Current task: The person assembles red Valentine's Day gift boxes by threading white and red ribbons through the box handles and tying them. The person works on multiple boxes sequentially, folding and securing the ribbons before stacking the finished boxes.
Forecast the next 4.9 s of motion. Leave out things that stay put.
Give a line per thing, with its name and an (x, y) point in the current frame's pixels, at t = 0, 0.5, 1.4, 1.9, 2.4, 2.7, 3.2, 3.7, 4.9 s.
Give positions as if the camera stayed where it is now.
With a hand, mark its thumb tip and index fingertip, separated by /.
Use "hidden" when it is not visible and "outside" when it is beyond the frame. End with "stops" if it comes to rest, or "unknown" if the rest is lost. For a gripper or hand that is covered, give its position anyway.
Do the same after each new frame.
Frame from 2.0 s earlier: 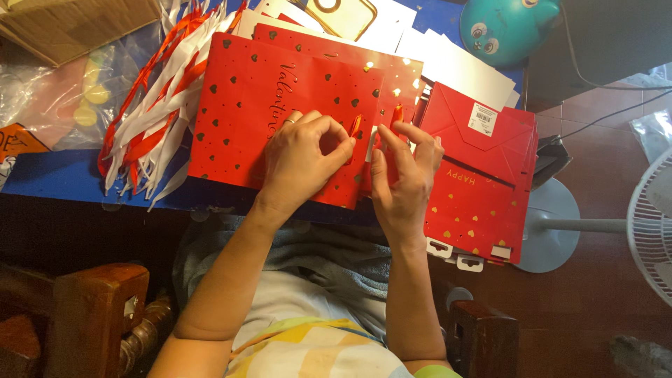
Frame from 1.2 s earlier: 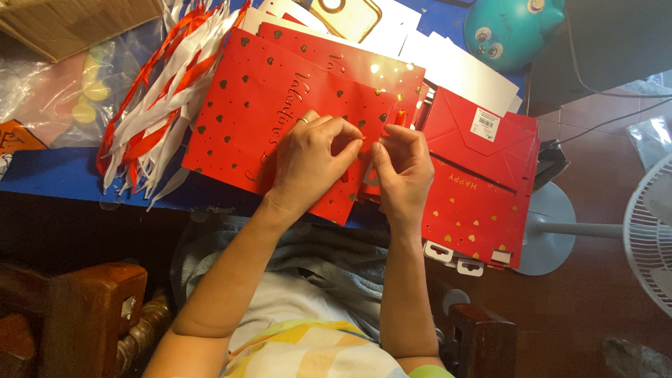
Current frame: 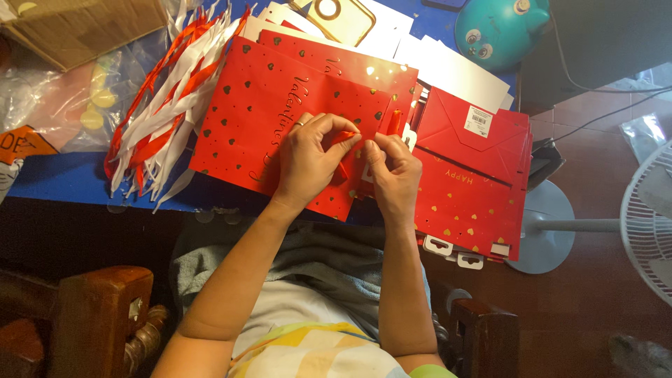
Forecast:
red satin ribbon: (341, 149) (337, 150) (344, 140) (328, 139) (342, 141) (334, 144) (328, 142) (328, 140) (328, 150)
left hand: (359, 138)/(352, 133) (349, 134)/(345, 132) (362, 140)/(357, 130) (344, 131)/(340, 128) (357, 141)/(352, 133) (353, 139)/(346, 132) (349, 146)/(343, 143) (354, 152)/(349, 143) (354, 145)/(346, 141)

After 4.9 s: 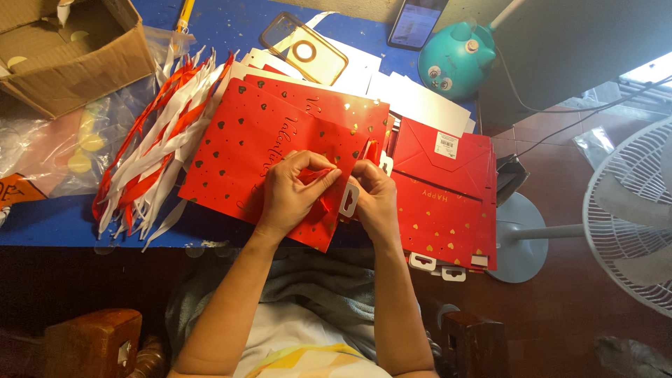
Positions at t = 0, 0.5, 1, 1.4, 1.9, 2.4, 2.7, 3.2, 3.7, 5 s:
red Valentine's Day gift bag: (273, 165) (273, 165) (273, 164) (280, 154) stops
red satin ribbon: (313, 178) (310, 180) (281, 177) (292, 178) (295, 163) (265, 165) (263, 166) stops
left hand: (336, 172)/(329, 169) (333, 172)/(328, 169) (287, 151)/(263, 129) (334, 204)/(337, 177) (278, 151)/(273, 126) (345, 204)/(330, 175) (344, 201)/(330, 174) (337, 196)/(329, 172) (325, 192)/(328, 175) (332, 194)/(333, 178)
right hand: (347, 174)/(343, 174) (344, 172)/(341, 172) (373, 174)/(351, 163) (360, 168)/(369, 143) (355, 174)/(352, 163) (357, 193)/(344, 170) (351, 191)/(347, 176) (338, 189)/(342, 182) (337, 187)/(339, 181) (368, 177)/(373, 170)

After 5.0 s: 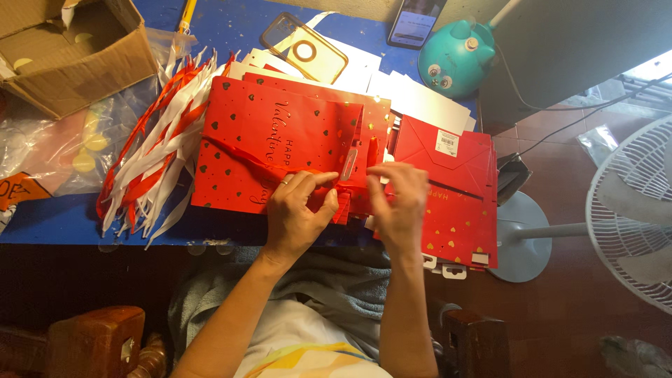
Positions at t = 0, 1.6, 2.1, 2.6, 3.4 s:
red Valentine's Day gift bag: (278, 149) (272, 159) (264, 160) (267, 166) (276, 154)
red satin ribbon: (262, 168) (277, 180) (277, 180) (277, 180) (279, 173)
right hand: (368, 175)/(374, 168) (351, 198)/(356, 179) (344, 206)/(347, 189) (354, 207)/(356, 194) (350, 196)/(351, 179)

